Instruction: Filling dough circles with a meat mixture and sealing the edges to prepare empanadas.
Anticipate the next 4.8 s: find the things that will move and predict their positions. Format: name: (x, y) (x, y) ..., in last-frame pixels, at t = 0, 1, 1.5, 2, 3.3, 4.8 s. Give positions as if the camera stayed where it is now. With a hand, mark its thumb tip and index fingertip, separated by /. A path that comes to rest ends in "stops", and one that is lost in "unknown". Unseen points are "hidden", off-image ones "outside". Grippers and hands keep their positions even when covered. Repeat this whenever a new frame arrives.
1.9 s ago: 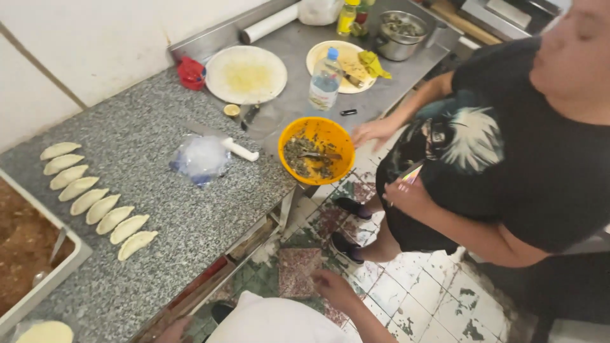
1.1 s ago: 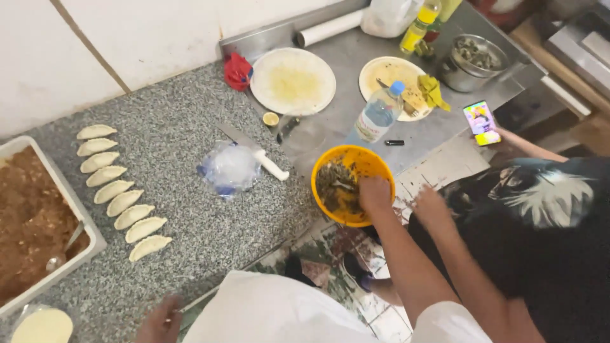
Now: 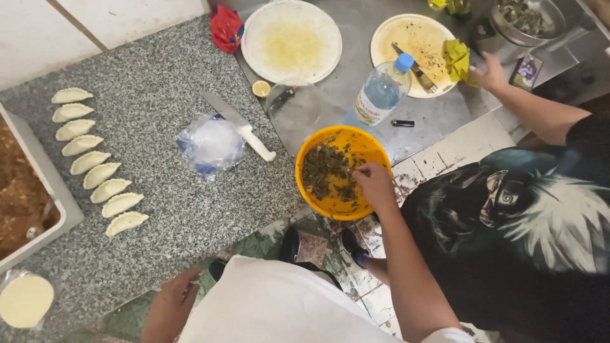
metal fork with wooden handle: (351, 173) (380, 162) (367, 173) (359, 180) (354, 165) (356, 158)
right hand: (355, 171)/(355, 177) (412, 165)/(409, 174) (442, 103)/(447, 93) (381, 193)/(380, 182) (356, 170)/(356, 162) (367, 169)/(362, 157)

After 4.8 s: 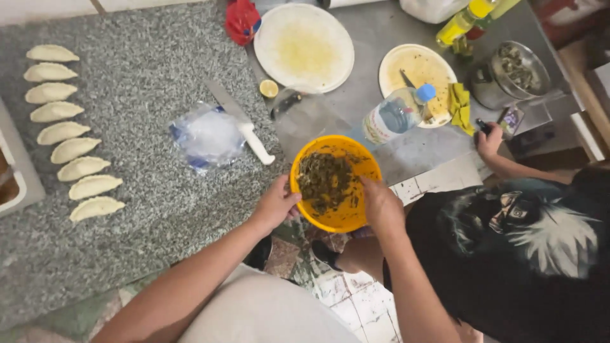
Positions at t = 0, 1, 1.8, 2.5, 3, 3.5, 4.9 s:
metal fork with wooden handle: (356, 178) (334, 185) (354, 176) (361, 176) (352, 186) (334, 191) (333, 178)
left hand: (300, 193)/(288, 179) (300, 193)/(295, 187) (298, 194)/(291, 185) (298, 194)/(293, 188) stops
right hand: (366, 191)/(362, 178) (334, 192)/(333, 187) (363, 185)/(358, 179) (375, 185)/(368, 174) (366, 197)/(363, 192) (349, 201)/(342, 196) (344, 184)/(337, 178)

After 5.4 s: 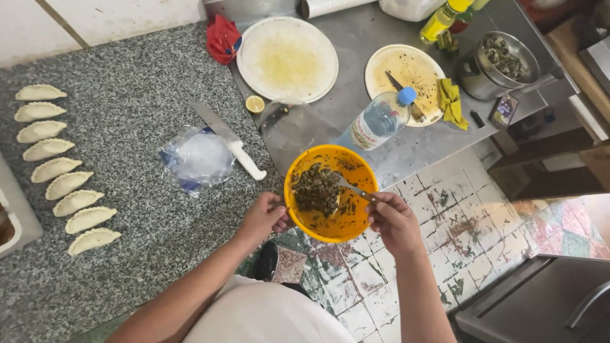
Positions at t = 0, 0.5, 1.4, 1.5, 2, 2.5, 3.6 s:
orange plastic bowl: (331, 193) (332, 193) (331, 192) (333, 192) (338, 187) (338, 187) (350, 207)
metal fork with wooden handle: (358, 191) (355, 194) (324, 195) (330, 194) (441, 227) (522, 252) (380, 231)
left hand: (283, 209)/(279, 203) (279, 209)/(275, 203) (285, 211)/(280, 201) (281, 211)/(277, 201) (224, 243)/(226, 234) (219, 238)/(223, 233) (391, 129)/(409, 91)
right hand: (378, 206)/(374, 197) (374, 203)/(372, 200) (339, 202)/(335, 198) (349, 199)/(345, 196) (457, 235)/(481, 238) (532, 250)/(513, 245) (373, 241)/(382, 222)

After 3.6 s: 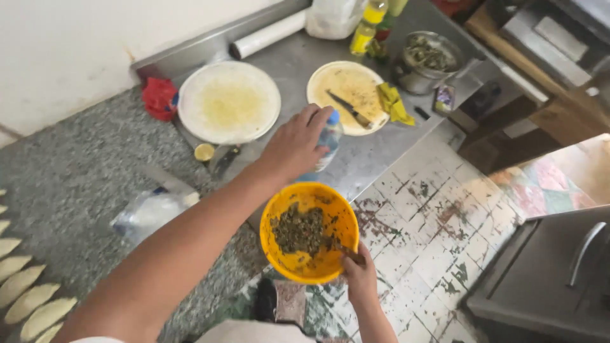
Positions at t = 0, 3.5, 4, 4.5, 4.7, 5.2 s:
orange plastic bowl: (309, 232) (339, 164) stops
metal fork with wooden handle: (343, 250) (363, 199) stops
clear water bottle with blue cap: (323, 143) (278, 139) stops

